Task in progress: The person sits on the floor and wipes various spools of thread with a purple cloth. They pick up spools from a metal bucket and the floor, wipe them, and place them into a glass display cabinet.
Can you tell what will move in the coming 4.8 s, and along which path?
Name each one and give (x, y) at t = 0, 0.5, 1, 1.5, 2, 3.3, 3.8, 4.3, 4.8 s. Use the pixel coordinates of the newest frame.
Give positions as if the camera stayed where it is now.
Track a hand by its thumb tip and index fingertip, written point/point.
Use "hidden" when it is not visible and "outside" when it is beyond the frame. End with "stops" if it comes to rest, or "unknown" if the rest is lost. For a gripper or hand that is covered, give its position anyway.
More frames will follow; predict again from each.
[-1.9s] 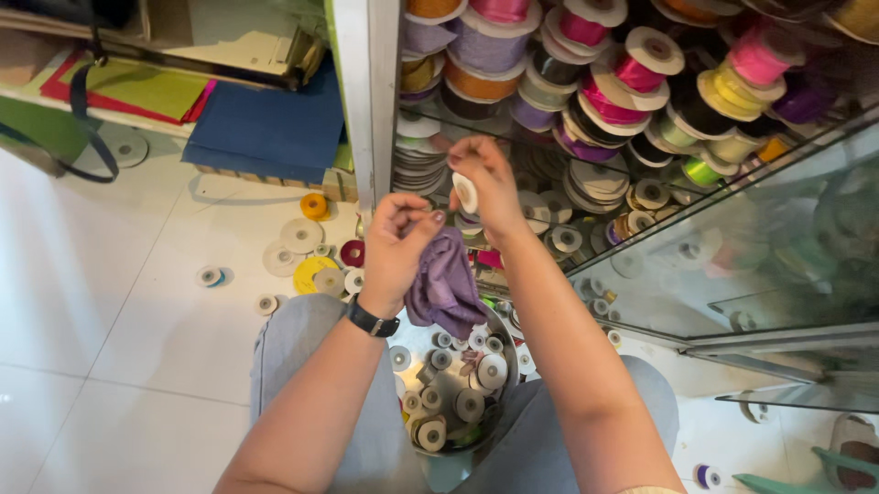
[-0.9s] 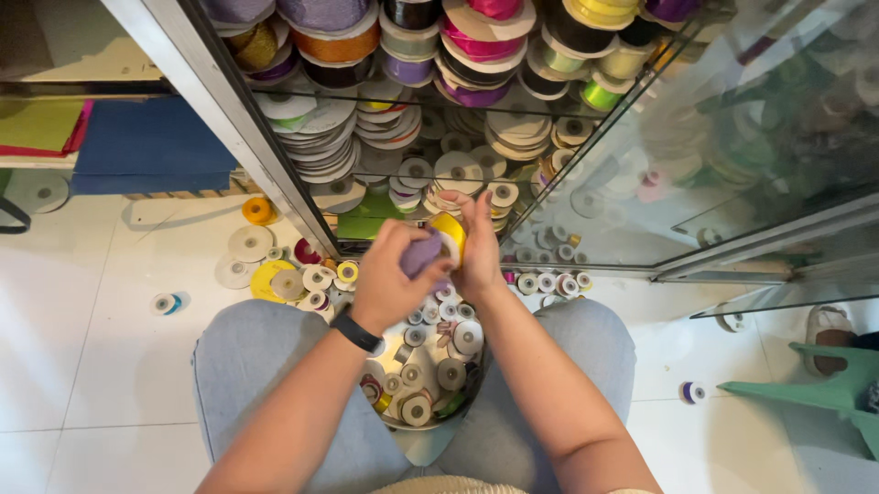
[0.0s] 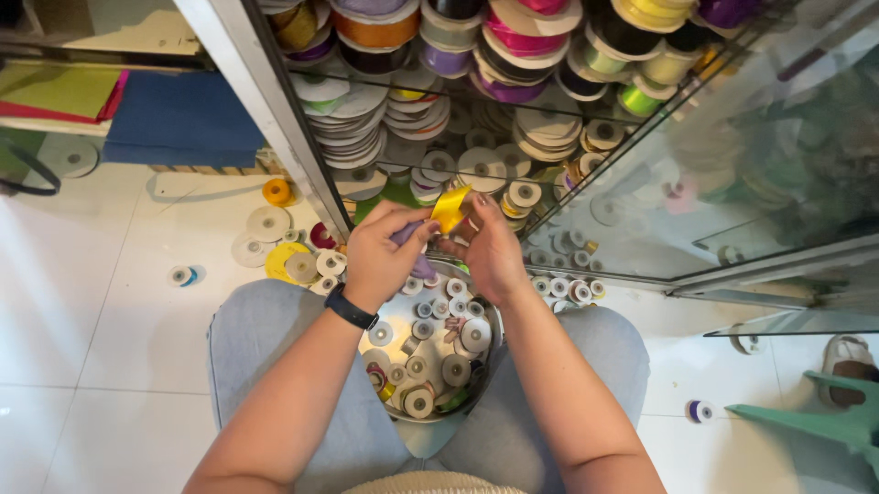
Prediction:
purple cloth: (413, 247) (379, 235) (400, 244) (404, 266) (424, 297) (462, 258) (542, 177) (528, 178) (518, 194)
yellow ribbon spool: (450, 210) (446, 217) (439, 221) (442, 228) (448, 225) (516, 208) (537, 185) (554, 167) (569, 150)
left hand: (438, 232)/(434, 219) (449, 243)/(434, 213) (432, 243)/(427, 216) (441, 258)/(435, 218) (450, 254)/(446, 229) (510, 231)/(518, 206) (604, 107)/(590, 114) (586, 113)/(577, 94) (558, 173)/(565, 141)
right hand: (477, 207)/(464, 206) (469, 215)/(464, 217) (457, 213)/(446, 205) (460, 226)/(443, 225) (438, 257)/(461, 188) (519, 222)/(529, 218) (528, 242)/(542, 238) (540, 235)/(560, 224) (503, 240)/(516, 232)

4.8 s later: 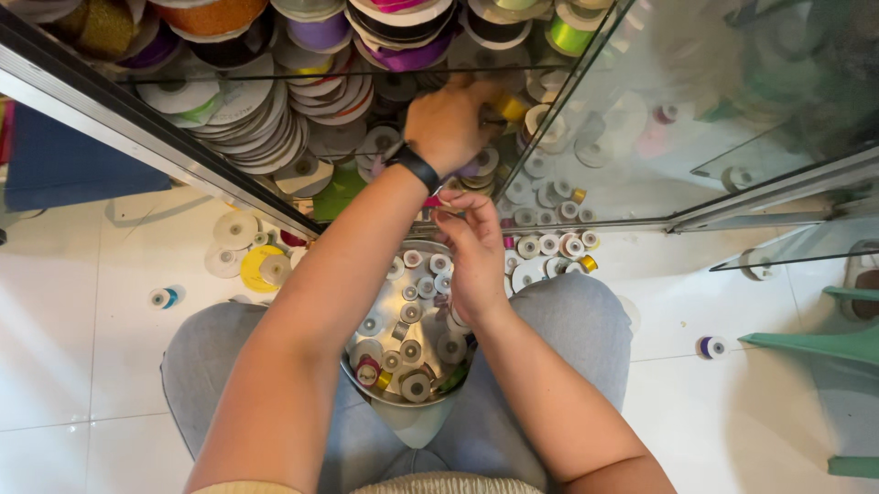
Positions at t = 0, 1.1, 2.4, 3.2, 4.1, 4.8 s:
purple cloth: (464, 166) (466, 179) (444, 168) (452, 180) (412, 221) (477, 233)
yellow ribbon spool: (510, 107) (497, 128) (506, 122) stops
left hand: (503, 135)/(506, 96) (484, 139)/(509, 127) (452, 91)/(426, 97) (500, 149)/(502, 120) (402, 293)/(398, 268) (439, 301)/(423, 300)
right hand: (445, 227)/(457, 216) (437, 236)/(453, 222) (417, 253)/(428, 243) (460, 179)/(446, 172) (459, 202)/(445, 212) (513, 177)/(491, 187)

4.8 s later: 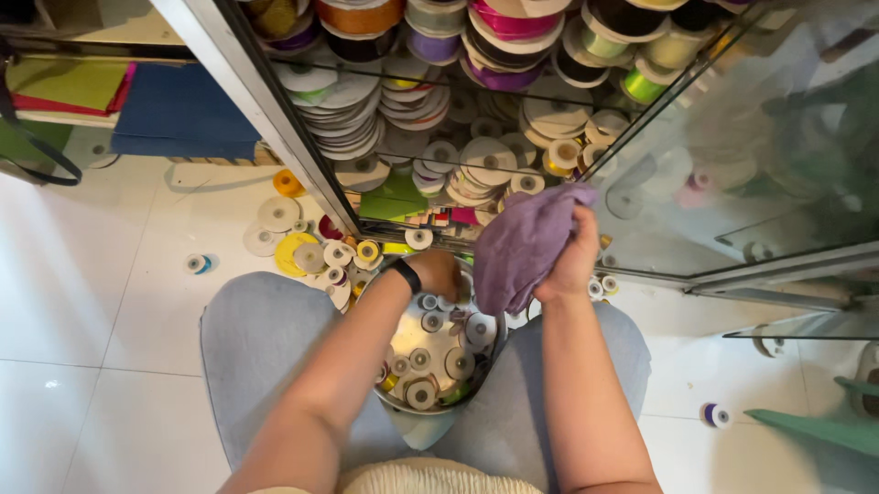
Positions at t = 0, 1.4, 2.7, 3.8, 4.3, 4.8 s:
purple cloth: (526, 244) (504, 227) (491, 240) (466, 257) stops
spool with multicolored label: hidden (466, 195) (413, 132) (444, 131) (437, 132) (437, 132)
flat white spool with pale green ribbon: (305, 77) (305, 77) (305, 77) (305, 77) (305, 77) (310, 57)
left hand: (468, 306)/(453, 304) (465, 230)/(464, 188) (420, 158)/(422, 138) (445, 160)/(451, 142) (431, 149)/(428, 133) (374, 138)/(340, 68)
right hand: (570, 200)/(547, 206) (497, 216)/(522, 207) (470, 230)/(491, 214) (456, 259)/(467, 247) (457, 260)/(466, 246) (458, 261)/(460, 245)

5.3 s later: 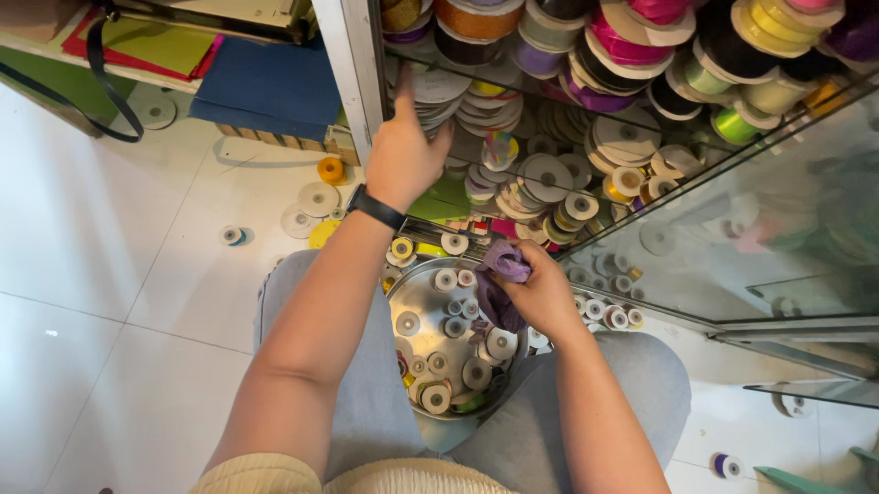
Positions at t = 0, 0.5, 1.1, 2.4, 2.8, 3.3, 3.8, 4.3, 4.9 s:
purple cloth: (501, 280) (500, 279) (499, 279) (486, 294) (478, 305) (485, 305) (497, 300) (541, 259) (529, 282)
spool with multicolored label: (500, 150) (500, 150) (500, 150) (519, 157) (605, 157) (641, 169) stops
left hand: (451, 129)/(404, 72) (478, 171)/(467, 101) (476, 170)/(461, 106) (517, 190)/(515, 163) (599, 182)/(614, 149) (640, 194)/(659, 169) (595, 190)/(623, 153) (441, 283)/(442, 278) (470, 290)/(461, 288)
right hand: (499, 282)/(498, 268) (497, 282)/(500, 265) (491, 283)/(504, 269) (487, 303)/(486, 279) (491, 318)/(486, 302) (501, 315)/(480, 287) (507, 310)/(502, 288) (529, 264)/(547, 251) (531, 279)/(543, 269)

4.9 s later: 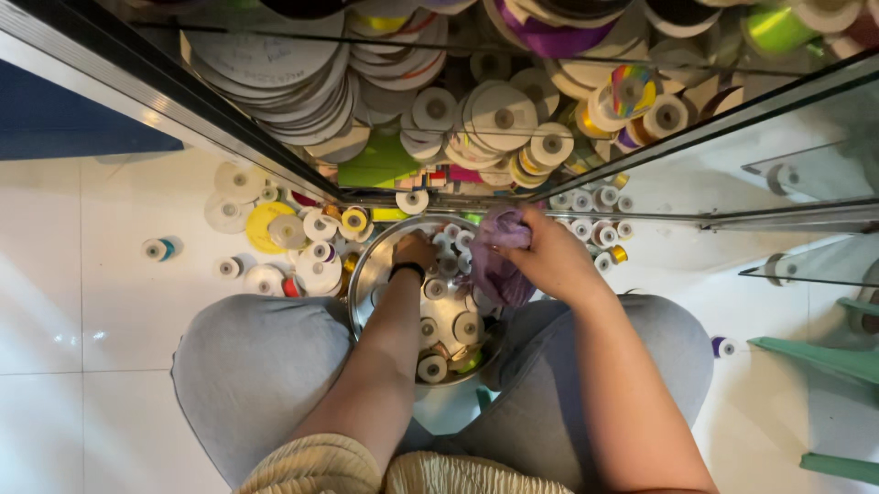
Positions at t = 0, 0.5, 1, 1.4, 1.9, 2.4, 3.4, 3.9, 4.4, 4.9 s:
purple cloth: (500, 257) (501, 236) (476, 248) (487, 235) (505, 244) (496, 236) (501, 239) (498, 237) (498, 230) (547, 223)
small white spool with reddish ribbon: hidden (467, 194) (462, 207) (471, 198) (469, 209) (487, 217) hidden hidden hidden hidden
left hand: (440, 249)/(431, 246) (474, 221)/(478, 193) (477, 238)/(462, 187) (470, 213)/(465, 189) (455, 234)/(472, 201) (482, 250)/(481, 204) outside outside (565, 70)/(548, 84) (453, 253)/(432, 253)
right hand: (501, 256)/(514, 234) (490, 245)/(510, 212) (470, 218)/(499, 185) (488, 213)/(512, 184) (505, 208)/(517, 191) (486, 206)/(508, 190) (486, 225)/(488, 188) (484, 218)/(493, 184) (497, 199)/(512, 181) (559, 198)/(569, 184)

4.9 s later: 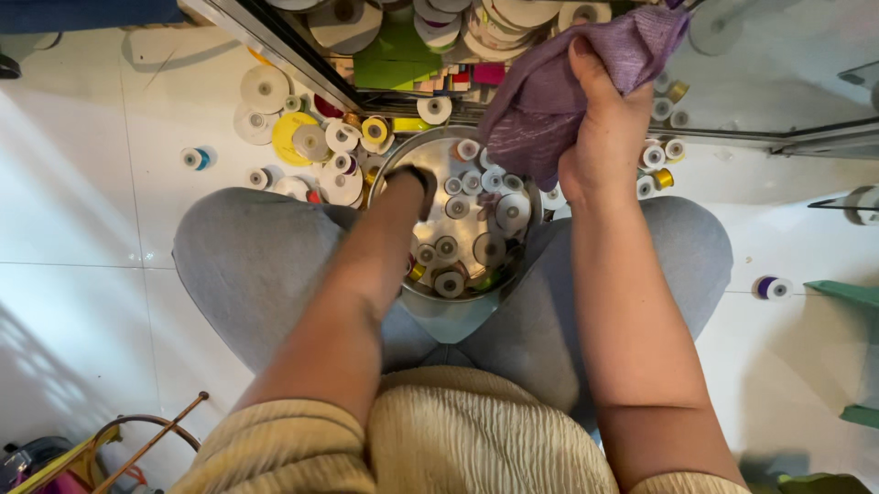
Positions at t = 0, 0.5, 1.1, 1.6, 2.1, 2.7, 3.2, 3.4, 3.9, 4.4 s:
purple cloth: (566, 91) (576, 93) (573, 91) (491, 135) (507, 138) (509, 147) (530, 121) (518, 137) (551, 133) (535, 132)
lime green ribbon spool: hidden hidden hidden (480, 58) (481, 78) (463, 85) (503, 75) (488, 88) outside outside
left hand: (473, 152)/(453, 157) (447, 212)/(443, 206) (420, 213)/(432, 181) (467, 110)/(466, 48) (474, 126)/(479, 60) (449, 122)/(478, 107) (483, 128)/(480, 52) (481, 128)/(481, 68) outside outside
right hand: (580, 55)/(596, 41) (589, 60)/(596, 39) (583, 55)/(593, 35) (476, 136)/(494, 104) (521, 93)/(539, 69) (579, 80)/(553, 33) (506, 90)/(551, 66) (526, 73)/(551, 66) (571, 64)/(613, 37) (550, 70)/(579, 47)

